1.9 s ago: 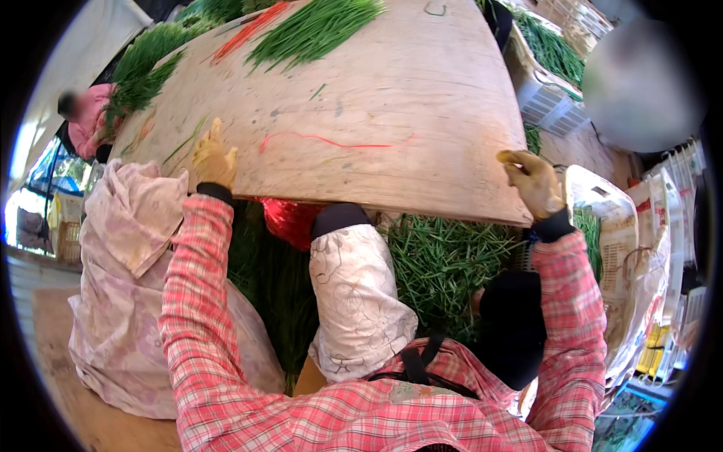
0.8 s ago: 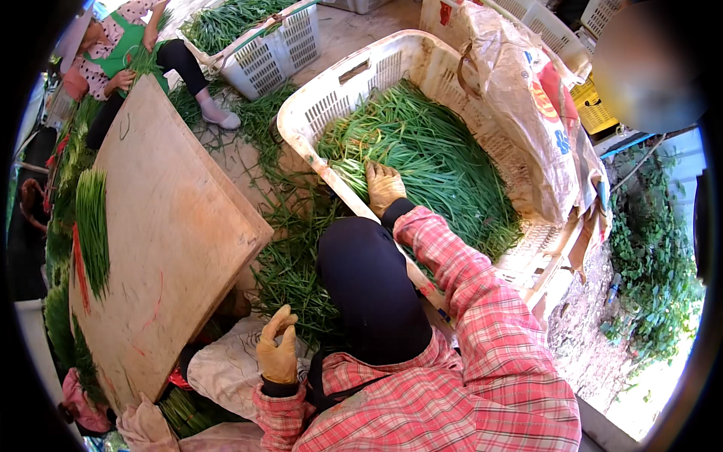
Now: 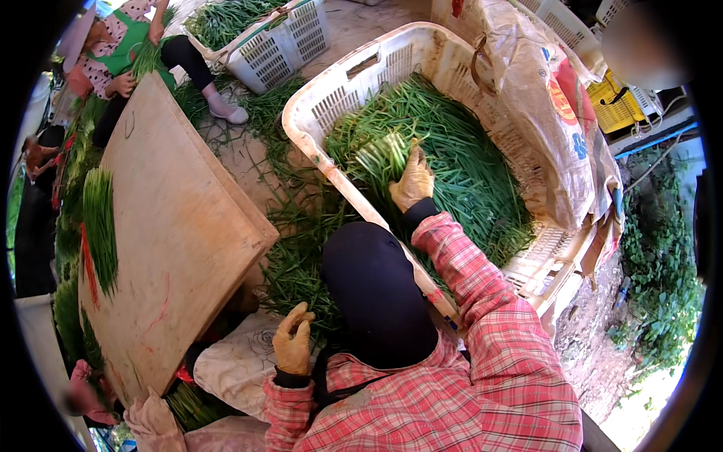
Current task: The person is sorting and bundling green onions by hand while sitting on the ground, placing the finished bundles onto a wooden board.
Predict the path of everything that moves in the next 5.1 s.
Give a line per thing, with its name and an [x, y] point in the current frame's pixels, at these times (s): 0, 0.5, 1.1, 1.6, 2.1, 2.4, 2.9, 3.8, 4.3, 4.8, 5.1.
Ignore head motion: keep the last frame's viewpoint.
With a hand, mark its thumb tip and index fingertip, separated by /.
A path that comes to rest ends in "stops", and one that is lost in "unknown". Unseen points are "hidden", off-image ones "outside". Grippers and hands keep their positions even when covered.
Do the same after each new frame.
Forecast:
bunch of green onions: [395, 172] [389, 167] [404, 230] [235, 318] [83, 257] [91, 226] [125, 329] [161, 376] [175, 388] [195, 376] [199, 400]
left hand: [307, 323]/[302, 306] [305, 323]/[301, 307] [255, 286]/[323, 279] [211, 324]/[241, 293] [101, 284]/[86, 257] [147, 270]/[122, 234] [73, 315]/[71, 291] [116, 380]/[114, 365] [139, 386]/[137, 373] [151, 392]/[150, 384] [165, 398]/[163, 388]
right hand: [393, 180]/[420, 140] [393, 181]/[403, 140] [426, 225]/[393, 200] [286, 369]/[245, 352] [133, 303]/[102, 213] [147, 276]/[132, 243] [168, 334]/[165, 315] [218, 333]/[215, 313] [208, 372]/[201, 354] [270, 336]/[271, 314] [213, 375]/[212, 366]

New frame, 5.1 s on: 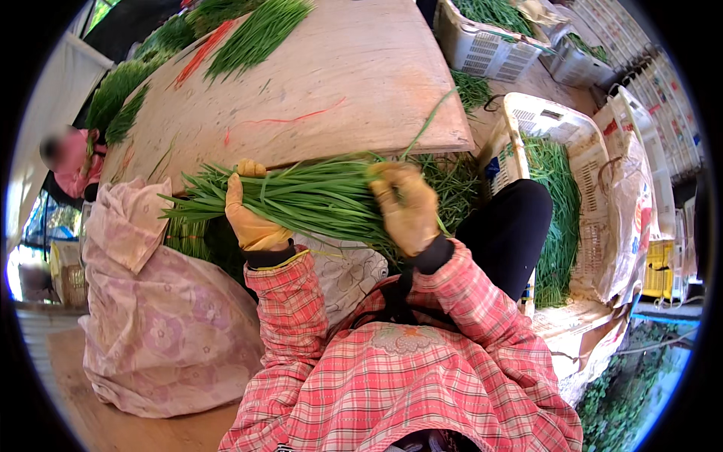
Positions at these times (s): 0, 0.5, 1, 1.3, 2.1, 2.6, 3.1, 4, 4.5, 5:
bunch of green onions: [296, 201] [290, 213] [282, 225] [303, 224] [317, 229] [305, 217] [303, 210] [298, 199] [298, 198] [296, 204]
left hand: [233, 176]/[242, 166] [206, 213]/[211, 206] [203, 227]/[205, 227] [218, 222]/[221, 209] [240, 216]/[249, 215] [224, 223]/[231, 213] [229, 222]/[233, 215] [235, 226]/[238, 213] [241, 223]/[243, 214] [233, 230]/[233, 224]
right hand: [376, 180]/[378, 175] [463, 181]/[475, 172] [436, 209]/[442, 202] [368, 205]/[376, 196] [414, 227]/[413, 221] [372, 235]/[373, 217] [366, 250]/[370, 210] [362, 213]/[353, 216] [386, 237]/[396, 202] [425, 216]/[428, 213]

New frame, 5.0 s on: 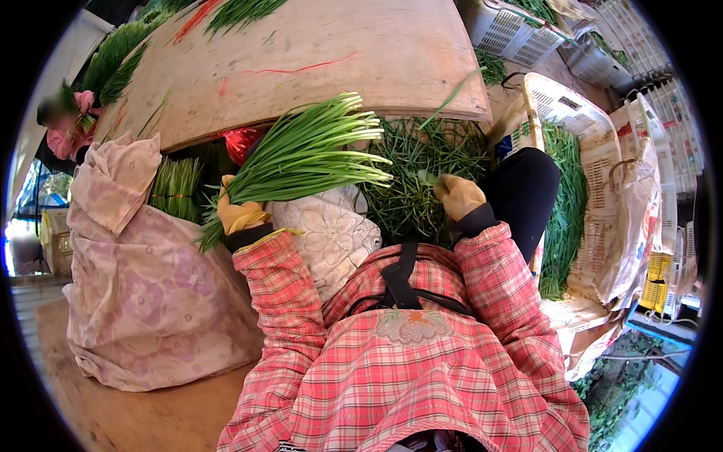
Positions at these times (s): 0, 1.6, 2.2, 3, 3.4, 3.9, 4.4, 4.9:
bunch of green onions: [294, 160] [292, 161] [288, 174] [298, 179] [298, 160] [293, 169] [296, 172] [307, 171]
right hand: [434, 185]/[437, 182] [368, 206]/[372, 193] [324, 227]/[321, 220] [387, 202]/[391, 203] [380, 204]/[373, 193] [375, 197]/[367, 187] [442, 190]/[450, 190] [384, 197]/[389, 197]

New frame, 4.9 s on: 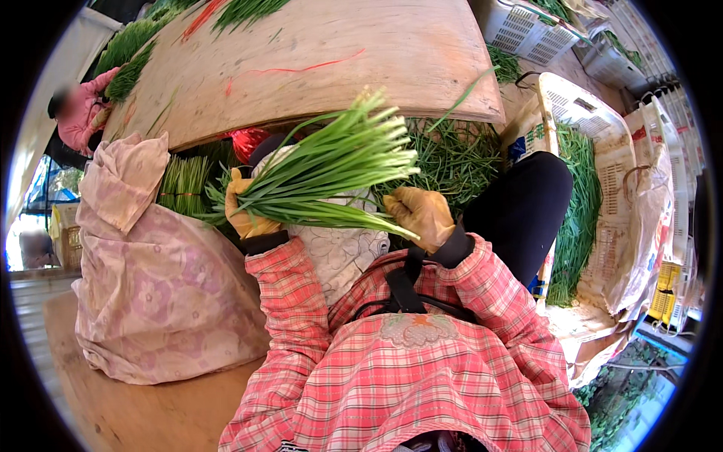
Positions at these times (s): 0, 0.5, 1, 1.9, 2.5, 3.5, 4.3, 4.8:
bunch of green onions: [314, 173] [310, 186] [307, 187] [298, 200] [301, 201] [296, 224] [286, 227] [299, 224]
left hand: [229, 180]/[233, 181] [218, 188]/[233, 187] [216, 189]/[227, 199] [205, 193]/[213, 178] [200, 197]/[212, 183] [194, 206]/[205, 209] [179, 218]/[192, 217] [195, 218]/[211, 215]
right hand: [392, 201]/[397, 201] [402, 184]/[397, 185] [421, 186]/[421, 185] [410, 233]/[409, 228] [396, 206]/[397, 207] [397, 229]/[391, 218] [433, 196]/[441, 196] [423, 193]/[430, 196]

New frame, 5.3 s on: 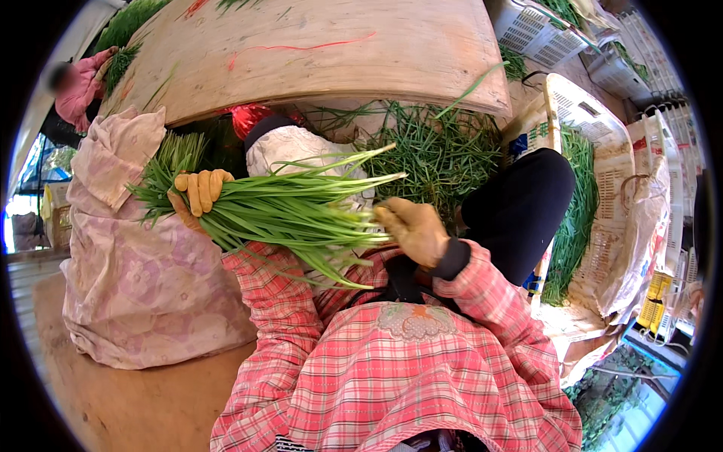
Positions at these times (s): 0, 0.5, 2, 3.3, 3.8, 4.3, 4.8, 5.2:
bunch of green onions: [277, 209] [280, 200] [289, 210] [294, 216] [293, 218] [294, 210] [293, 198] [295, 199]
left hand: [170, 195]/[180, 190] [186, 188]/[196, 188] [199, 192]/[202, 196] [206, 189]/[211, 187] [202, 194]/[206, 196] [201, 189]/[206, 190] [204, 179]/[214, 177] [203, 177]/[216, 172]
right hand: [386, 212]/[383, 208] [349, 240]/[349, 205] [454, 203]/[454, 197] [356, 208]/[355, 198] [452, 197]/[458, 192] [450, 190]/[447, 184] [424, 201]/[420, 194] [367, 228]/[364, 221]

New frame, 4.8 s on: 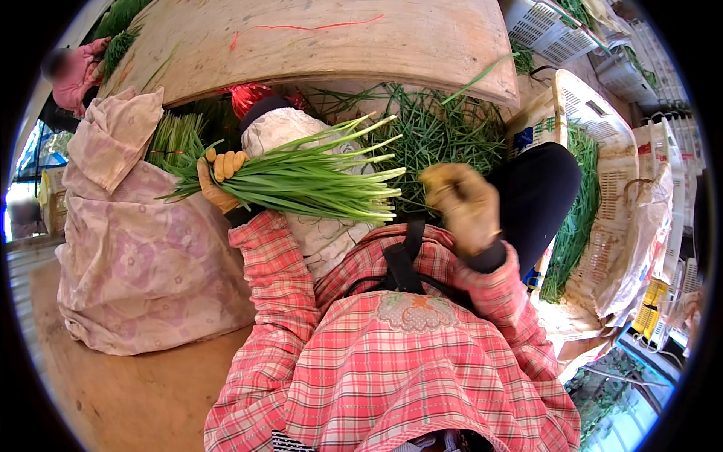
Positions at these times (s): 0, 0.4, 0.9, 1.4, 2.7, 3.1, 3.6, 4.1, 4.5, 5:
bunch of green onions: [291, 181] [294, 181] [295, 178] [296, 182] [294, 197] [287, 199] [267, 210] [269, 184] [418, 108] [421, 111]
left hand: [200, 159]/[211, 157] [200, 157]/[212, 152] [206, 148]/[219, 140] [206, 154]/[213, 171] [203, 161]/[209, 161] [187, 150]/[201, 151] [159, 168]/[188, 178] [178, 103]/[211, 132] outside/[424, 12] [415, 170]/[421, 158]
right hand: [428, 189]/[424, 181] [367, 214]/[364, 206] [375, 218]/[378, 206] [465, 185]/[462, 175] [378, 174]/[376, 172] [440, 162]/[443, 127] [382, 183]/[391, 132] [359, 243]/[333, 159] [421, 169]/[387, 145] [441, 122]/[425, 119]

